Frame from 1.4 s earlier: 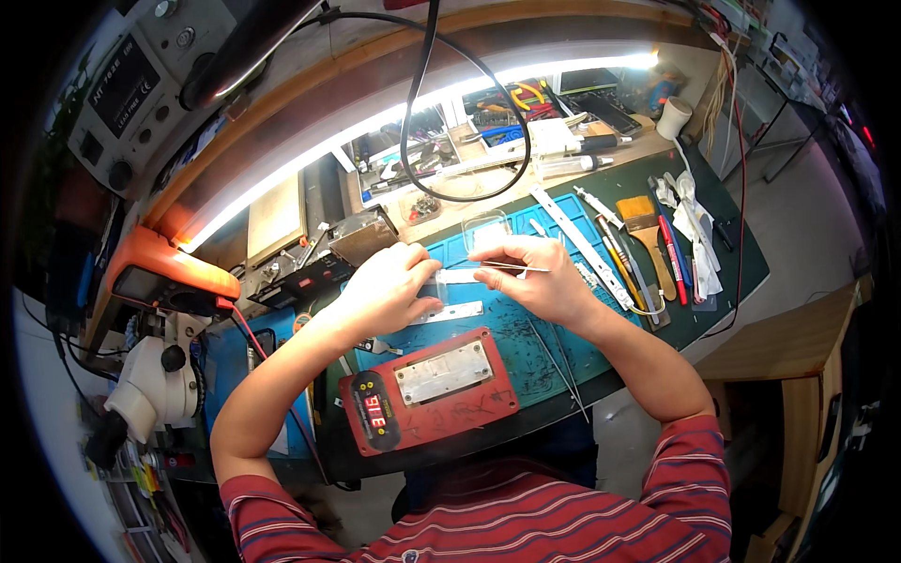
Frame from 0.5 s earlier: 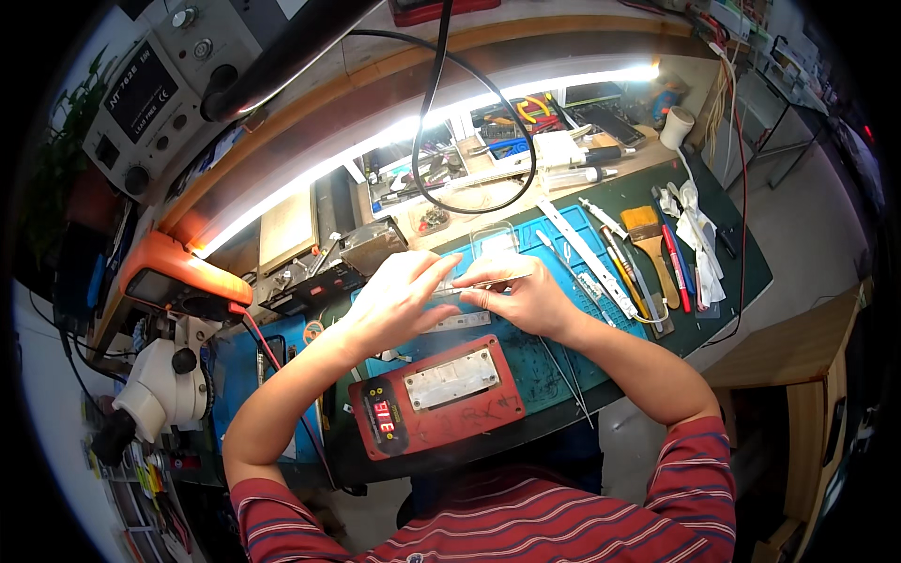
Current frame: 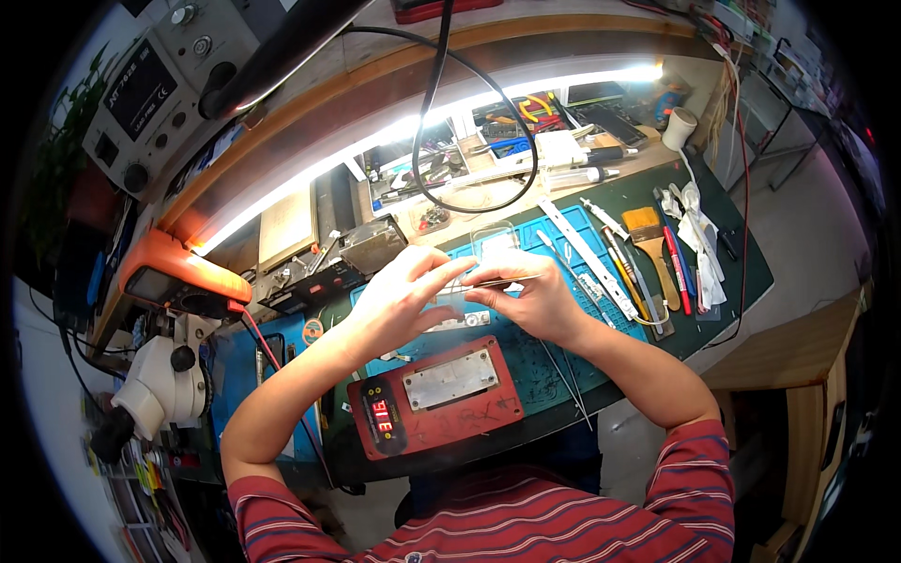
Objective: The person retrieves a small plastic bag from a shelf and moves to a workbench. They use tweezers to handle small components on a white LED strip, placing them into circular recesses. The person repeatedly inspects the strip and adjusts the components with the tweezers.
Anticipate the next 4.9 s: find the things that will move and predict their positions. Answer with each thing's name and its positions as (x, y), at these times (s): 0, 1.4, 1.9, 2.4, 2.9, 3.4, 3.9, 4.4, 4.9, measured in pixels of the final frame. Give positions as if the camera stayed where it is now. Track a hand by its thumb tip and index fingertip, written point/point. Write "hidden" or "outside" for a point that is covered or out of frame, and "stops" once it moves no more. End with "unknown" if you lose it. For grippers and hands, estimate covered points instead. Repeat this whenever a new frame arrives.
metal tweezers with yellow label: (486, 284) (496, 292) (531, 241) (531, 238) (540, 235) (544, 269) (568, 302) stops
white LED strip with round lenses: (445, 322) (445, 322) (445, 322) (445, 322) (401, 328) (395, 327) (401, 321) (383, 299) (391, 296)
small clear plastic bag of components: (450, 296) (450, 301) (434, 289) (428, 295) stops
left hand: (452, 316)/(473, 262) (453, 321)/(479, 262) (436, 316)/(442, 259) (385, 340)/(387, 308) (373, 345)/(372, 319) (358, 349)/(361, 328) (348, 326)/(353, 325) (348, 329)/(350, 322) (363, 331)/(358, 321)
right hand: (470, 297)/(468, 283) (476, 306)/(469, 293) (526, 237)/(512, 243) (539, 230)/(529, 234) (539, 231)/(527, 233) (526, 281)/(524, 282) (552, 315)/(550, 305) stops

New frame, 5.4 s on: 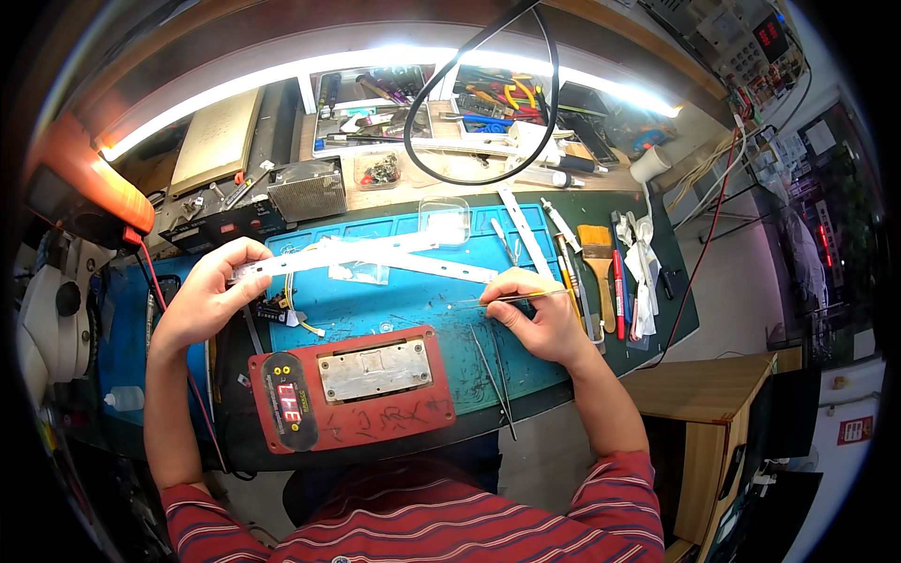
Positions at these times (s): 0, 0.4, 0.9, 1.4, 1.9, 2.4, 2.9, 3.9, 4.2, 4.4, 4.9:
metal tweezers with yellow label: (510, 298) (502, 287) (504, 288) (511, 286) (514, 311) (507, 361) (502, 368) (490, 365) stops
white LED strip with round lenses: (334, 253) (333, 247) (335, 268) (354, 314) (359, 328) (349, 324) (352, 319) (352, 328) stops
left hand: (271, 279)/(271, 270) (267, 277)/(272, 266) (267, 285)/(271, 275) (286, 318)/(292, 296) (293, 322)/(305, 302) (289, 315)/(301, 301) (290, 313)/(304, 301) (284, 303)/(300, 290) stops
right hand: (489, 307)/(487, 300) (488, 298)/(480, 295) (490, 299)/(480, 294) (496, 295)/(488, 290) (491, 323)/(485, 307) (470, 362)/(479, 348) (458, 370)/(466, 355) (444, 364)/(454, 351) stops

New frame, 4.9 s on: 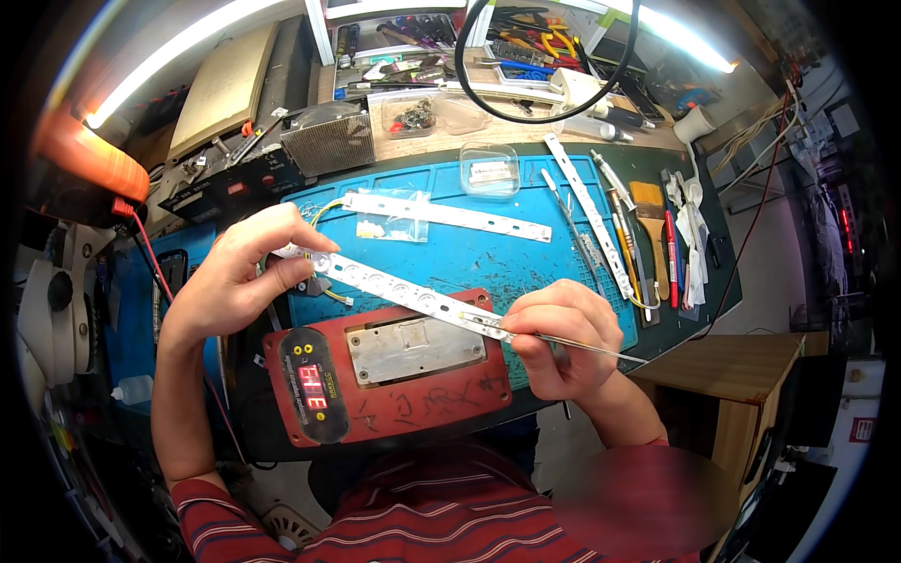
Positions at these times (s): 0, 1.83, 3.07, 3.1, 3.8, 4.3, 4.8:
metal tweezers with yellow label: (550, 338) (551, 343) (574, 358) (575, 357) (569, 361) stops
right hand: (498, 338)/(510, 318) (501, 341)/(511, 321) (535, 354)/(545, 336) (536, 354)/(547, 336) (537, 364)/(544, 341) (528, 354)/(537, 343) (527, 355)/(537, 345)

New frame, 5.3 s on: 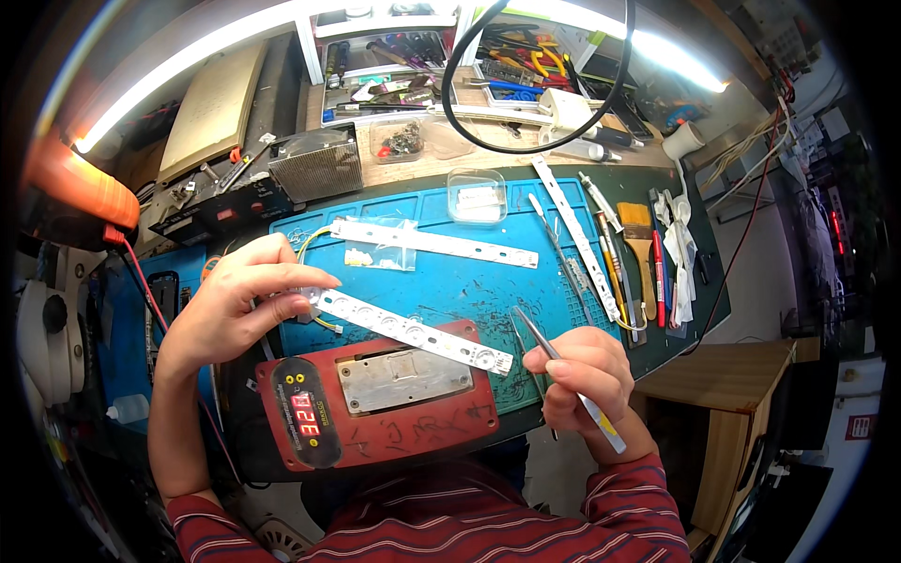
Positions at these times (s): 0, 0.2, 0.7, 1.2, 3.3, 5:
metal tweezers with yellow label: (570, 377) (572, 377) (575, 374) (592, 364) (541, 391) (530, 391)
right hand: (541, 392)/(551, 365) (538, 380)/(550, 363) (537, 383)/(552, 361) (552, 380)/(565, 339) (495, 380)/(505, 366) (488, 379)/(496, 367)

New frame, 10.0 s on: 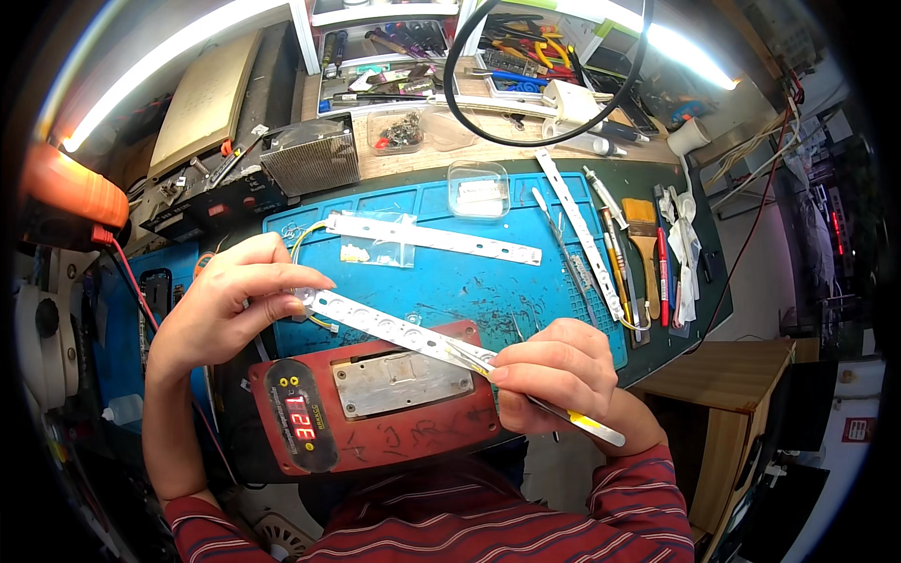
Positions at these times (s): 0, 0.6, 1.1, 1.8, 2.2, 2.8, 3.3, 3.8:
metal tweezers with yellow label: (532, 397) (537, 392) (549, 375) (544, 380) stops
right hand: (491, 379)/(497, 372) (495, 370)/(502, 362) (503, 359)/(513, 353) (500, 363)/(506, 356) (497, 368)/(502, 356) (499, 362)/(505, 359) stops

